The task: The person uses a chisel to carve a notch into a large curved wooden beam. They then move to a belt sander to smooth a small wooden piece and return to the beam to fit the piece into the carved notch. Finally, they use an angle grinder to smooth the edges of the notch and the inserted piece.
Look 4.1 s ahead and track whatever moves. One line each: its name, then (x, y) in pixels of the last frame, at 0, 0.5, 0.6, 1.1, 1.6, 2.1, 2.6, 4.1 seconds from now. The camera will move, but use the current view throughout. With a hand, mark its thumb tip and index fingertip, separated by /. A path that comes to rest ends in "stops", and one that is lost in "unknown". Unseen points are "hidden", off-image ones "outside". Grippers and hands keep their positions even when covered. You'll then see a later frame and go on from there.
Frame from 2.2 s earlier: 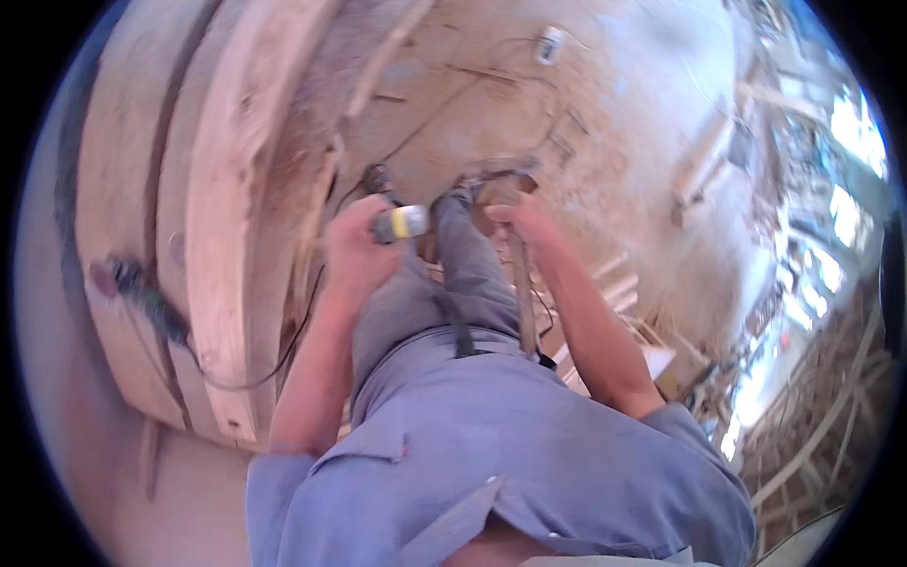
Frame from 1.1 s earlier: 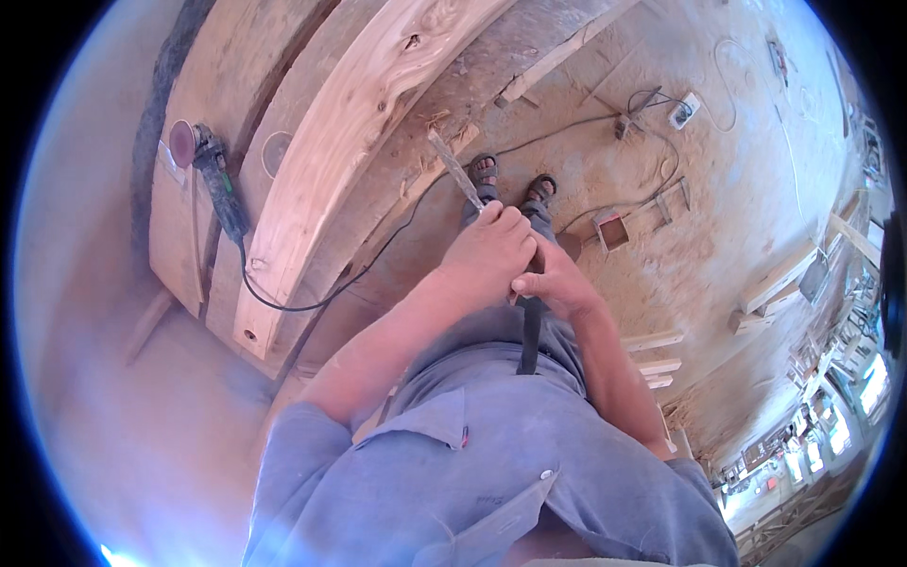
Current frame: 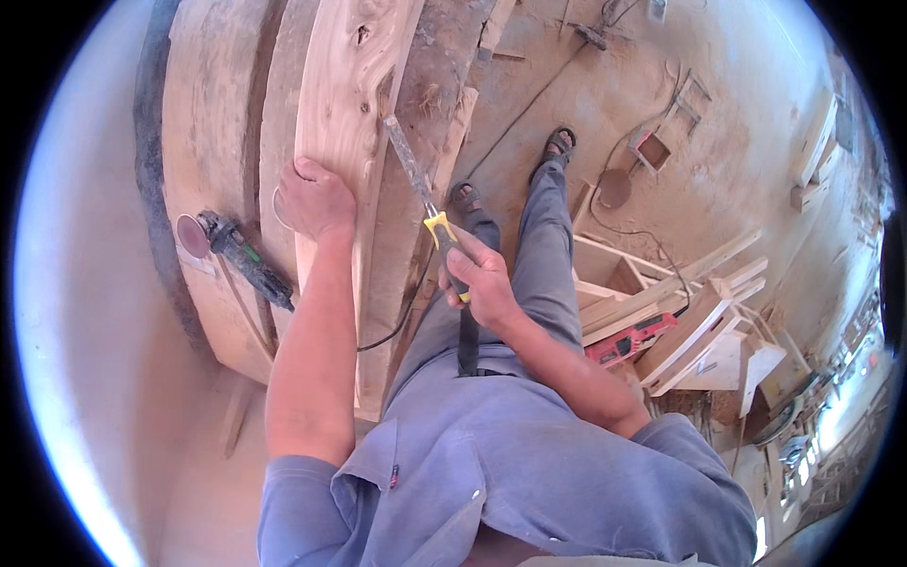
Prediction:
chisel with yellow and black handle: (431, 210) (406, 219) (405, 219) (395, 205) (399, 198) (401, 195) (405, 187) (416, 188)
right hand: (452, 251)/(439, 227) (415, 267)/(417, 233) (413, 262)/(417, 226) (399, 251)/(405, 218) (401, 244)/(407, 210) (400, 240)/(407, 205) (406, 230)/(422, 190) (429, 223)/(406, 210)

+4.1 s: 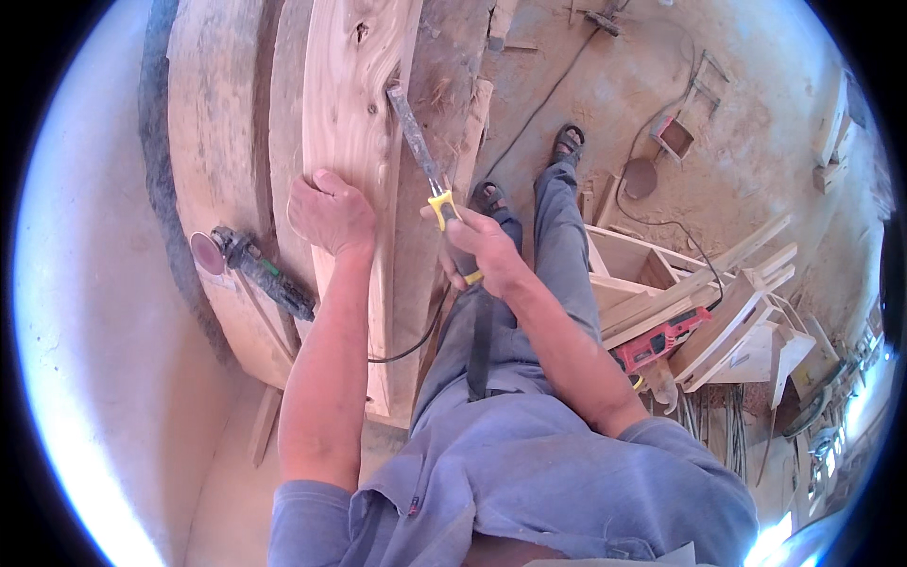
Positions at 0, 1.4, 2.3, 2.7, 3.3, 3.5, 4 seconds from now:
chisel with yellow and black handle: (435, 187) (463, 165) (477, 153) (482, 142) (462, 152) (467, 174) (461, 195)
right hand: (451, 223)/(427, 210) (463, 188)/(456, 150) (483, 178)/(476, 131) (492, 170)/(480, 122) (480, 183)/(466, 132) (496, 212)/(476, 162) (467, 228)/(464, 176)

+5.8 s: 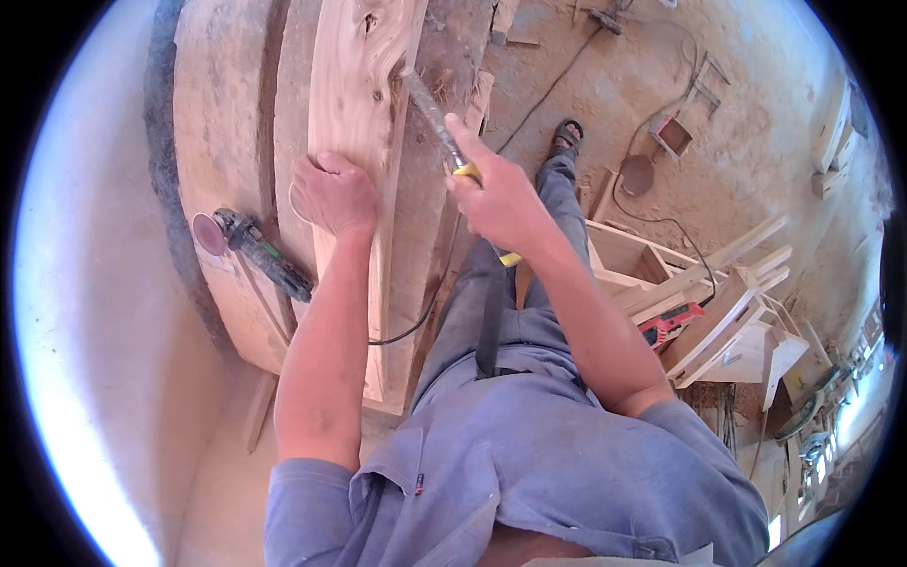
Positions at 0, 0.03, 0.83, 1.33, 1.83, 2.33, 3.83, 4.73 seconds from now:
chisel with yellow and black handle: (456, 159) (449, 159) (472, 97) (253, 21) (269, 16) (268, 16) (268, 16) hidden
thin tapered wooden strip: (261, 299) (261, 299) (261, 299) (261, 299) (261, 299) (261, 299) (382, 214) (407, 191)
left hand: (324, 154)/(315, 161) (324, 153)/(315, 160) (345, 163)/(325, 161) (353, 157)/(336, 159) (361, 142)/(346, 146) (294, 233)/(288, 235) (370, 197)/(368, 185) (417, 181)/(399, 173)
right hand: (453, 190)/(452, 128) (450, 185)/(449, 123) (544, 134)/(493, 92) (294, 2)/(256, 12) (337, 4)/outside (350, 13)/(349, 7) (387, 58)/(372, 47) (404, 96)/(421, 105)

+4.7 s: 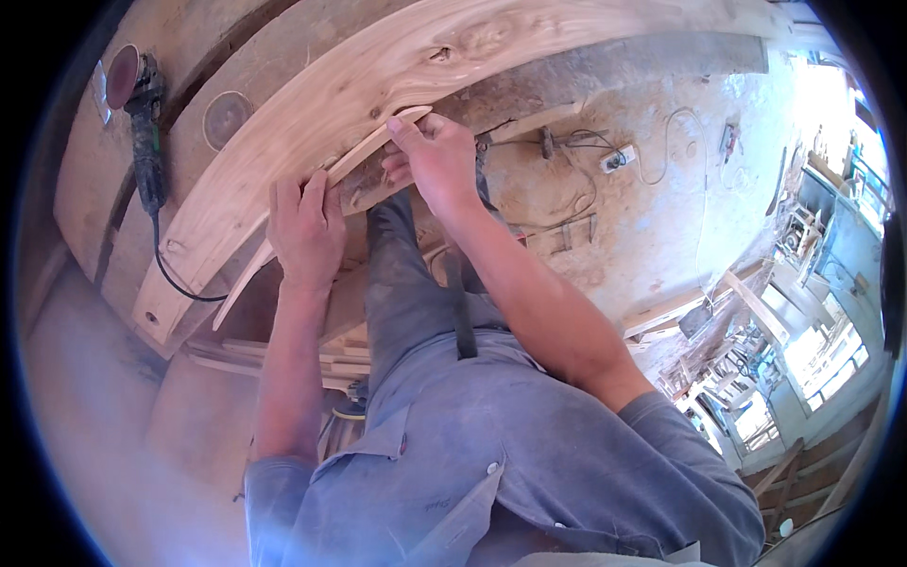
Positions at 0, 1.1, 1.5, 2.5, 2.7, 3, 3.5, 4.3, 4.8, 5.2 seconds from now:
thin tapered wooden strip: (315, 187) (317, 201) (311, 214) (307, 214) (307, 214) (312, 218) (307, 219) (316, 221) (297, 218) (292, 221)
left hand: (333, 189)/(326, 173) (364, 169)/(348, 159) (379, 158)/(356, 154) (385, 152)/(357, 149) (383, 152)/(358, 148) (386, 158)/(364, 155) (377, 155)/(354, 157) (378, 179)/(360, 184) (371, 162)/(353, 163) (364, 151)/(359, 167)
right hand: (391, 120)/(391, 133) (397, 114)/(395, 128) (407, 110)/(399, 119) (421, 109)/(401, 115) (422, 108)/(400, 115) (424, 115)/(403, 124) (415, 113)/(399, 120) (416, 122)/(398, 125) (412, 114)/(401, 119) (414, 115)/(402, 118)

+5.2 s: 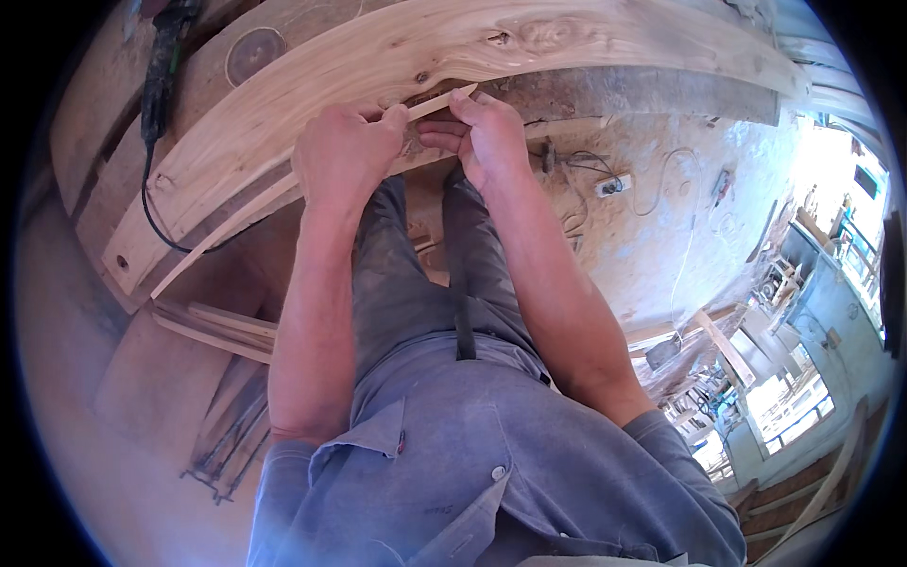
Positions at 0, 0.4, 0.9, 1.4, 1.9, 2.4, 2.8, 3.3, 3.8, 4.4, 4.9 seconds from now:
thin tapered wooden strip: (300, 174) (320, 182) (505, 192) (648, 236) (695, 241) (751, 270) (761, 292) (789, 249) (813, 232) (830, 227) (841, 198)
left hand: (398, 114)/(385, 132) (413, 126)/(393, 135) (581, 190)/(545, 189) (689, 240)/(655, 228) (703, 243)/(679, 233) (747, 300)/(731, 285) (755, 317)/(740, 303) (786, 275)/(774, 267) (810, 251)/(801, 245) (827, 239)/(825, 233) (835, 218)/(834, 212)
right hand: (453, 92)/(438, 94) (469, 102)/(452, 95) (605, 188)/(594, 176) (701, 247)/(691, 240) (709, 267)/(701, 259) (734, 301)/(738, 289) (746, 324)/(747, 314) (777, 283)/(777, 273) (803, 257)/(803, 249) (815, 252)/(812, 254) (827, 224)/(825, 221)

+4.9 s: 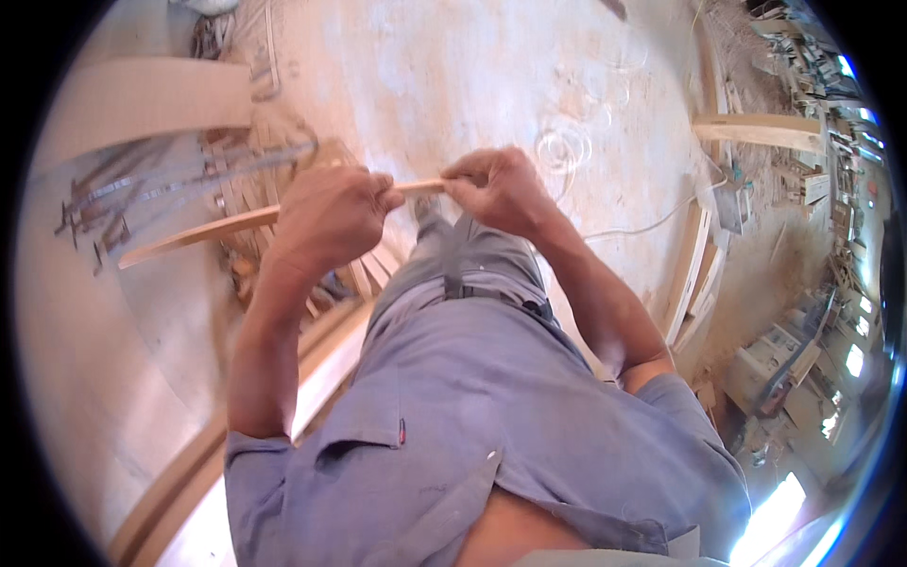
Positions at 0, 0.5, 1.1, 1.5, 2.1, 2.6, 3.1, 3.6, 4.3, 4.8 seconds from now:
thin tapered wooden strip: (305, 208) (290, 9) outside hidden hidden hidden hidden hidden hidden hidden
left hand: (400, 200)/(385, 199) outside/(346, 5) outside unknown
right hand: (452, 188)/(451, 178) outside/(404, 4) outside unknown

